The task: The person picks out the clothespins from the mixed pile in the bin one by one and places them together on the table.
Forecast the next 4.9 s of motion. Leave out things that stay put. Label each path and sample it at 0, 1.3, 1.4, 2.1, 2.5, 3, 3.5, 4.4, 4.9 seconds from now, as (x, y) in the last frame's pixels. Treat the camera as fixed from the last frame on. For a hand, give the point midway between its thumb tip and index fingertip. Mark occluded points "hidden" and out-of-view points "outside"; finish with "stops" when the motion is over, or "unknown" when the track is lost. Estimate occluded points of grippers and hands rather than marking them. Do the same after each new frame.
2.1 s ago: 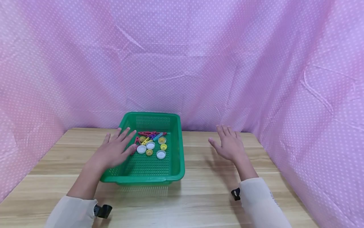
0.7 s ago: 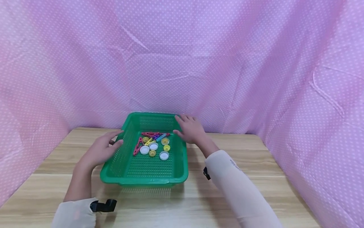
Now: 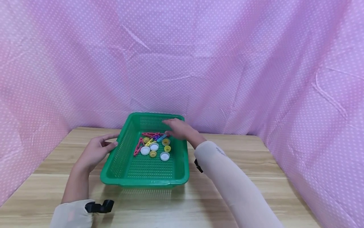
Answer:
right hand: (161, 128) (160, 136) (160, 136) (160, 138) (158, 140) (159, 139) (160, 143) stops

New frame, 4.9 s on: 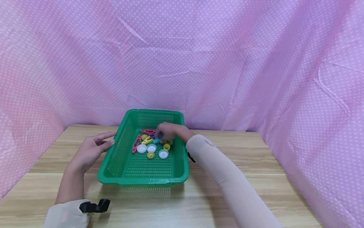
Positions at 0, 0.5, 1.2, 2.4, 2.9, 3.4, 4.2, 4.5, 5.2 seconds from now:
light blue clothespin: (157, 141) (156, 137) (163, 128) (194, 126) (209, 130) (223, 132) (237, 137) (239, 140) (240, 142)
right hand: (155, 142) (153, 138) (161, 131) (192, 128) (207, 133) (221, 134) (235, 138) (237, 141) (237, 143)

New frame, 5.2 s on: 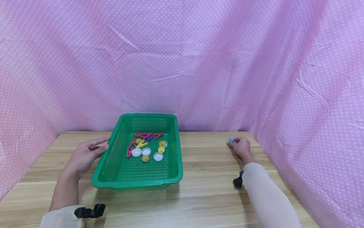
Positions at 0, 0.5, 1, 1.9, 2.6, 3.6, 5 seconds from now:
right hand: (230, 143) (231, 141) (229, 133) (201, 109) (173, 104) (141, 110) (137, 134)

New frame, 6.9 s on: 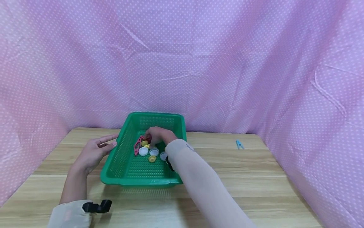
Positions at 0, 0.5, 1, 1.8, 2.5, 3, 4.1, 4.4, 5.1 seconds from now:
red clothespin: (148, 138) (148, 143) (150, 146) (149, 147) (148, 147) (148, 146) (144, 137) (142, 131) (151, 117)
right hand: (144, 144) (144, 149) (144, 145) (147, 139) (145, 147) (147, 148) (142, 140) (141, 133) (150, 119)

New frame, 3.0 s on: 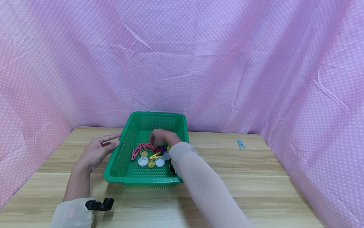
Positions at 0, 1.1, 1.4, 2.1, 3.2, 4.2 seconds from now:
red clothespin: (150, 146) (146, 137) (144, 131) (153, 116) (186, 113) (215, 127)
right hand: (148, 148) (144, 140) (142, 132) (152, 118) (185, 115) (213, 129)

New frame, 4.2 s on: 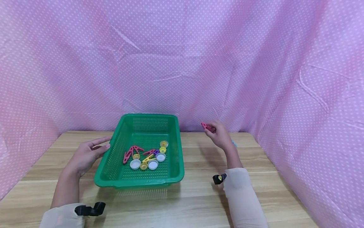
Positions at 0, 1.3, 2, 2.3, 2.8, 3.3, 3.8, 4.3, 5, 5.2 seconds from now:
red clothespin: (206, 127) (227, 134) (227, 138) (227, 139) (226, 141) (226, 142) (224, 141) stops
right hand: (204, 129) (225, 135) (225, 140) (226, 141) (224, 143) (224, 145) (223, 145) (223, 145) (221, 136) (217, 132)

